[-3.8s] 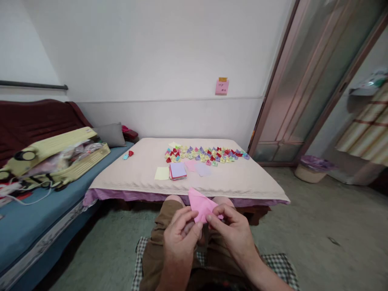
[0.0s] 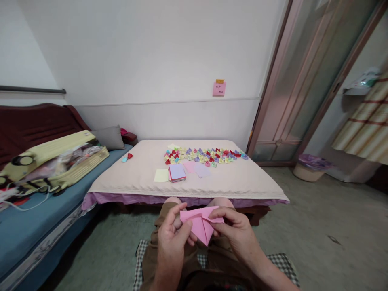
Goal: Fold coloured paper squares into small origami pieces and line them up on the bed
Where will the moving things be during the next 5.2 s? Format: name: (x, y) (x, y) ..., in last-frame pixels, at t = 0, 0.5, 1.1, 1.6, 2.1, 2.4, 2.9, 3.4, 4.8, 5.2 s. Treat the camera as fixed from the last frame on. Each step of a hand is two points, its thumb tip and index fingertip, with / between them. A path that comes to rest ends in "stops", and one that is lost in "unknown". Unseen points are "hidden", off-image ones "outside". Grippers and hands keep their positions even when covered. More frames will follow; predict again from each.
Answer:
pink origami paper: (202, 222) (203, 223) (203, 222) (203, 221) (203, 219) (200, 220) (202, 226) (201, 224) (200, 235) (199, 232)
left hand: (192, 217)/(185, 204) (193, 222)/(190, 218) (192, 224)/(196, 227) (194, 223)/(196, 222) (194, 223)/(195, 217) (191, 222)/(197, 222) (201, 226)/(203, 233) (195, 223)/(196, 228) (190, 220)/(185, 211) (190, 224)/(190, 223)
right hand: (212, 223)/(211, 221) (214, 225)/(212, 221) (213, 223)/(212, 222) (214, 215)/(213, 222) (213, 218)/(210, 213) (215, 217)/(212, 221) (206, 226)/(207, 230) (214, 217)/(214, 227) (202, 226)/(206, 237) (202, 228)/(204, 239)

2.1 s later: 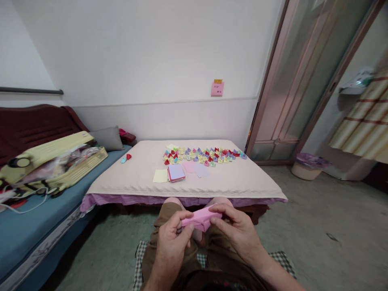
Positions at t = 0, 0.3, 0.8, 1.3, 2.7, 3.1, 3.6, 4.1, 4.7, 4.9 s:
pink origami paper: (201, 219) (199, 220) (201, 226) (199, 224) (199, 235) (198, 232) (195, 226) (195, 231) (194, 237) (195, 241)
left hand: (193, 223)/(194, 217) (190, 222)/(195, 222) (199, 226)/(202, 233) (194, 223)/(195, 228) (188, 220)/(184, 211) (189, 224)/(189, 223) (192, 221)/(192, 221) (189, 220)/(194, 230) (189, 219)/(190, 228) (192, 218)/(185, 216)
right hand: (212, 218)/(209, 212) (213, 217)/(210, 220) (204, 226)/(206, 230) (213, 216)/(213, 227) (201, 225)/(205, 237) (201, 228)/(203, 239) (200, 229)/(199, 237) (199, 230)/(200, 241) stops

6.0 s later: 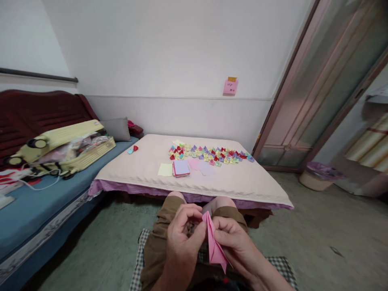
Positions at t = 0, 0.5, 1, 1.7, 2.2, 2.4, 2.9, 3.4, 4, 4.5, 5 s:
left hand: (204, 220)/(204, 222) (202, 219)/(206, 224) (204, 213)/(208, 219) (205, 215)/(206, 228) (202, 215)/(205, 225) (204, 218)/(207, 227) (201, 219)/(205, 229) (205, 218)/(205, 226) (206, 219)/(200, 216) (205, 216)/(204, 217) (200, 226)/(201, 221)

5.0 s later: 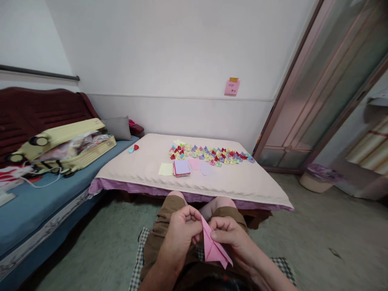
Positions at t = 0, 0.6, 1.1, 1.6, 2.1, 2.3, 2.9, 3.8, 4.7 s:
pink origami paper: (213, 246) (217, 246) (208, 232) (208, 226) (212, 222) (213, 222) (205, 219) stops
left hand: (201, 225)/(202, 220) (205, 213)/(205, 227) (201, 209)/(198, 221) (201, 209)/(198, 219) (211, 221)/(213, 228) (200, 210)/(200, 219) (200, 214)/(203, 215) (202, 218)/(206, 211) (201, 217)/(204, 217)
right hand: (210, 235)/(212, 237) (213, 235)/(218, 237) (212, 231)/(212, 229) (216, 229)/(212, 226) (219, 215)/(215, 215) (216, 216)/(213, 215) (207, 215)/(202, 215) (207, 216)/(200, 212) (207, 219)/(200, 213)

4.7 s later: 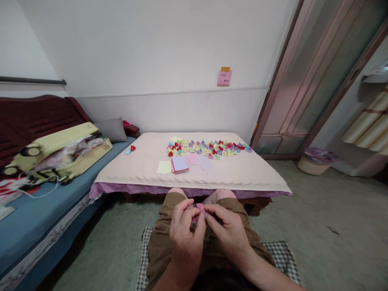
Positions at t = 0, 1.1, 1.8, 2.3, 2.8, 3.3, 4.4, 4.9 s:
pink origami paper: (201, 211) (200, 215) (208, 227) (207, 228) (209, 228) (209, 232) stops
left hand: (198, 212)/(201, 212) (198, 208)/(200, 214) (203, 212)/(202, 213) (203, 215)/(204, 218) (202, 218)/(208, 219) (206, 219)/(206, 218) (206, 218)/(209, 226) (209, 223)/(209, 227)
right hand: (205, 213)/(197, 208) (203, 214)/(199, 213) (209, 218)/(208, 216) (207, 220)/(208, 217) (208, 219)/(208, 217) (207, 222)/(209, 220) stops

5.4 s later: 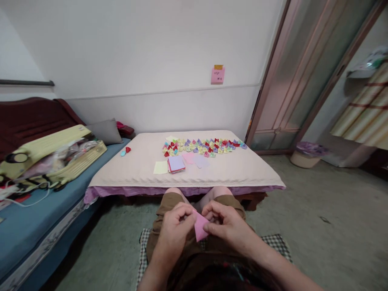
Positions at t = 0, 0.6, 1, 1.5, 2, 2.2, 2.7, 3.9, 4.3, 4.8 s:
pink origami paper: (200, 226) (198, 216) (198, 216) (197, 214) (201, 230) (205, 226) (203, 219) (203, 210) stops
left hand: (195, 214)/(199, 221) (190, 207)/(186, 208) (184, 204)/(186, 207) (184, 203)/(186, 207) (201, 212)/(203, 219) (205, 218)/(210, 218) (201, 216)/(200, 207) (201, 219)/(197, 218) (204, 215)/(200, 215) (198, 210)/(195, 203)
right hand: (204, 226)/(204, 221) (213, 215)/(214, 217) (215, 221)/(206, 220) (217, 221)/(212, 226) (207, 218)/(207, 223) (209, 215)/(209, 218) (210, 218)/(212, 218) (211, 215)/(216, 212) (208, 213)/(214, 211) (213, 211)/(218, 215)

